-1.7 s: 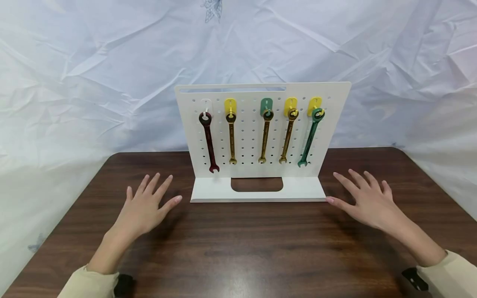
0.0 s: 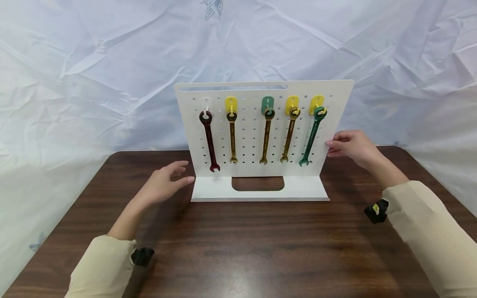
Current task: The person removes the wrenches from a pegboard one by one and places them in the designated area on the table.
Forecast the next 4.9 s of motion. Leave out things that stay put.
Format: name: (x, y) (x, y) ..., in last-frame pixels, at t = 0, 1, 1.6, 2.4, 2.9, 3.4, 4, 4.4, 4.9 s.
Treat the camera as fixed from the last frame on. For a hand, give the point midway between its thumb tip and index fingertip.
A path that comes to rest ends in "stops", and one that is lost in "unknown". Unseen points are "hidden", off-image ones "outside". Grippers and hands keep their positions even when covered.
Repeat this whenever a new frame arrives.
red combination wrench: (211, 144) (211, 144) (211, 144) (210, 149) (208, 152) (218, 162) (251, 196) (274, 217) (286, 233)
left hand: (191, 170) (205, 141) (207, 132) (208, 139) (206, 139) (217, 146) (251, 180) (273, 199) (285, 216)

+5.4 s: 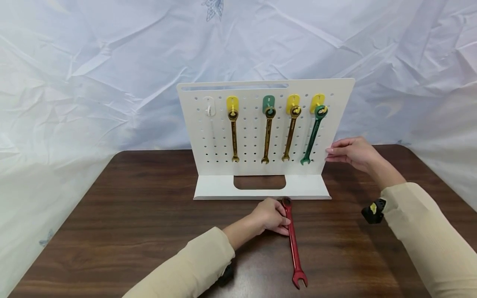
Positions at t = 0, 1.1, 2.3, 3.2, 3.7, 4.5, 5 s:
left hand: (291, 223) (287, 211) (253, 178) (229, 153) (232, 139) (236, 138) (239, 142)

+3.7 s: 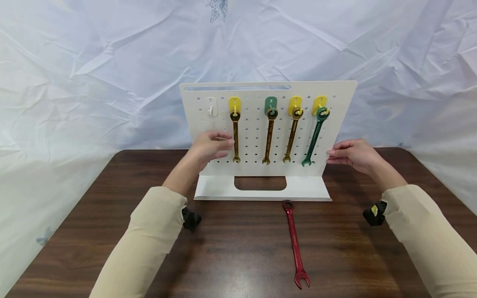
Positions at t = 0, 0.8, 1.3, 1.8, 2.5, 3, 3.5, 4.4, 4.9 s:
gold combination wrench: (236, 139) (237, 141) (239, 145) (240, 149) (240, 147) (252, 164) (263, 192) (271, 216) (271, 225)
left hand: (234, 139) (238, 139) (240, 142) (241, 144) (242, 140) (254, 158) (266, 187) (273, 209) (272, 218)

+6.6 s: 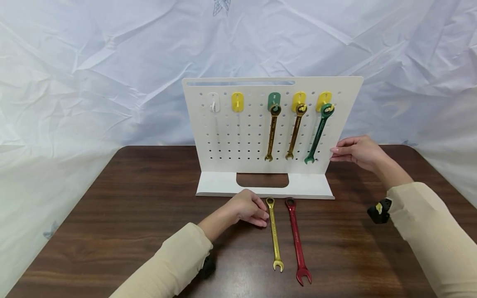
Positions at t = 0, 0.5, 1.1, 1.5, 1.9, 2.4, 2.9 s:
left hand: (269, 217) (268, 199) (265, 185) (263, 173) (262, 164) (266, 151) (272, 141)

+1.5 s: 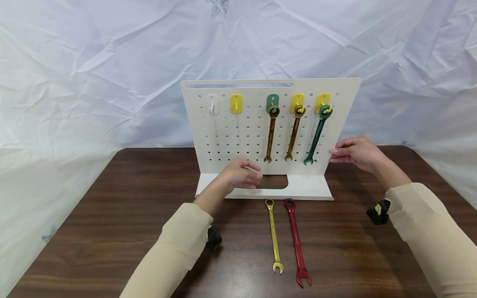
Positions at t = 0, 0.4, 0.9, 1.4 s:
left hand: (262, 175) (261, 166) (265, 153) (271, 143)

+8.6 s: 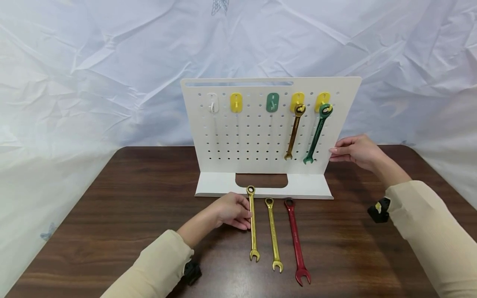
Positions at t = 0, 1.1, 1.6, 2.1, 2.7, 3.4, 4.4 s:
gold combination wrench: (253, 223) (250, 233) stops
left hand: (254, 216) (249, 225) (249, 225) (248, 222) (249, 210) (252, 194) (268, 165)

